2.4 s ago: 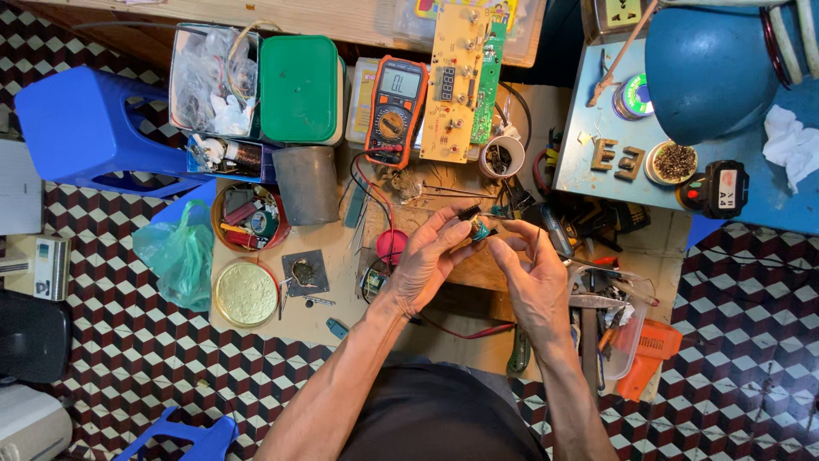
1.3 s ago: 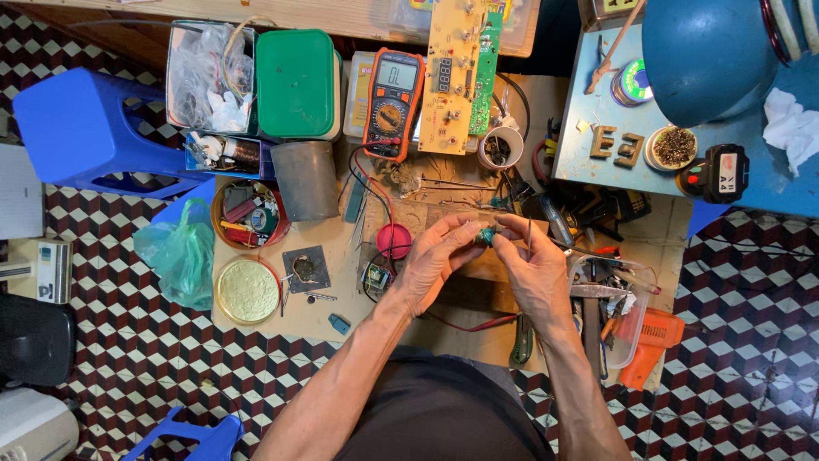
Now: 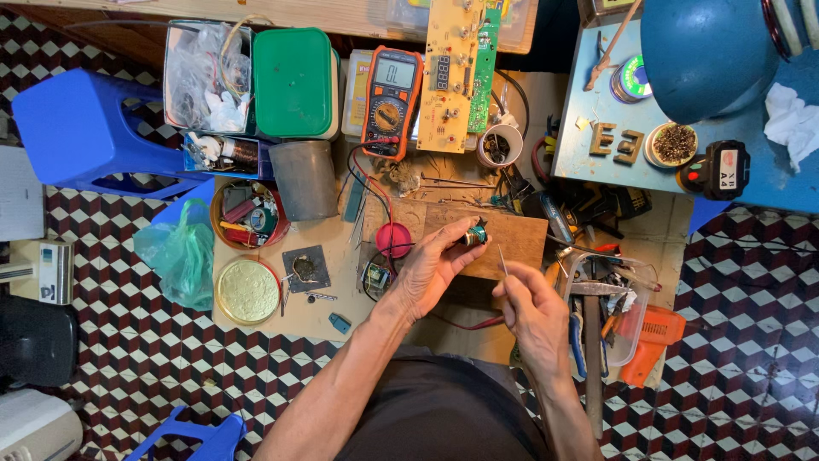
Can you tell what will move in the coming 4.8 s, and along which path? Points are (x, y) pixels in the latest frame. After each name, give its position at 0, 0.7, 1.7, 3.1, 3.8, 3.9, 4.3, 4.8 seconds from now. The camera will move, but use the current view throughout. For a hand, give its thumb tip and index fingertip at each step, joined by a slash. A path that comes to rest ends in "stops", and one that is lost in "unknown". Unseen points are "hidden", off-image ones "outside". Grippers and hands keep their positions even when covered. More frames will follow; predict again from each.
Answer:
small green and metal potentiometer: (475, 234) (473, 235) (476, 239) (473, 252) stops
thin metal pick tool: (503, 262) (486, 247) (485, 249) (504, 247) (502, 244) (506, 243) stops
left hand: (459, 225)/(475, 222) (452, 225)/(469, 224) (459, 239)/(475, 224) (466, 232)/(477, 240) (474, 240)/(478, 244) (469, 234)/(475, 243) stops
right hand: (510, 281)/(503, 266) (492, 258)/(487, 234) (489, 262)/(485, 248) (488, 259)/(486, 250) (485, 256)/(486, 258) (487, 254)/(483, 253) (486, 258)/(483, 253) (490, 253)/(485, 249)

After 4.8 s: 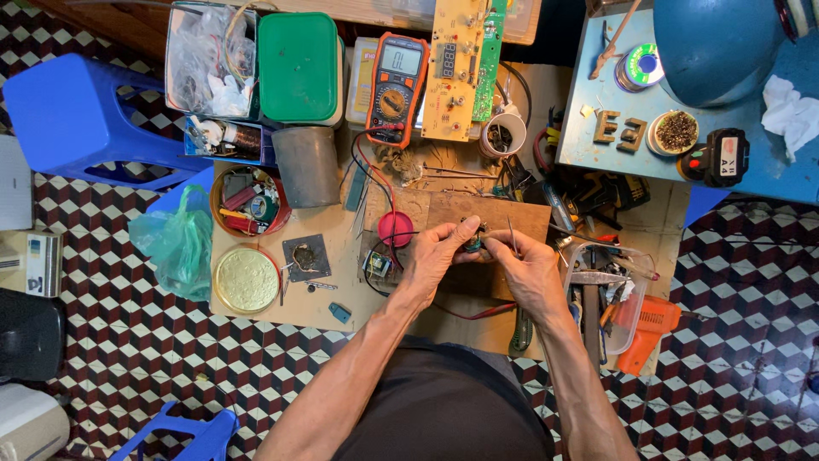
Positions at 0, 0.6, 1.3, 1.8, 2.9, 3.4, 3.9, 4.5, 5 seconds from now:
small green and metal potentiometer: (473, 239) (473, 234) (473, 237) (473, 223) (482, 225) (491, 229) stops
thin metal pick tool: (512, 234) (510, 231) (533, 231) (487, 241) (488, 238) (496, 240) stops
left hand: (470, 222)/(478, 237) (480, 234)/(477, 238) (469, 223)/(474, 234) (461, 212)/(464, 216) (461, 216)/(481, 212) (469, 219)/(486, 221) (466, 218)/(483, 220) (471, 224)/(489, 215) (476, 225)/(490, 212)
right hand: (491, 243)/(486, 240) (487, 241)/(488, 245) (515, 237)/(517, 241) (491, 254)/(494, 229) (489, 248)/(491, 225) (499, 250)/(497, 229) (494, 249)/(494, 227) (497, 248)/(495, 230) (501, 248)/(497, 236)

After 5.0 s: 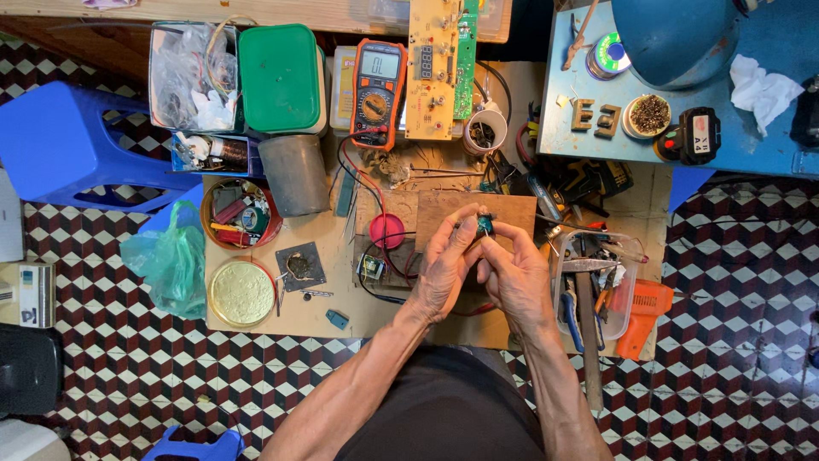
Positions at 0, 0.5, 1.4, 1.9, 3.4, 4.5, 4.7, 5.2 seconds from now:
small green and metal potentiometer: (484, 224) (482, 224) (470, 232) (469, 232) (467, 216) (460, 216) (460, 214) (461, 221)
left hand: (465, 221)/(478, 207) (470, 227)/(478, 210) (456, 230)/(463, 217) (457, 229)/(455, 220) (453, 213)/(447, 194) (444, 208)/(447, 205) (444, 209)/(446, 200) (453, 217)/(449, 204)
right hand: (491, 242)/(487, 231) (490, 242)/(484, 230) (469, 241)/(466, 237) (472, 259)/(470, 238) (481, 234)/(475, 207) (474, 232)/(466, 211) stops

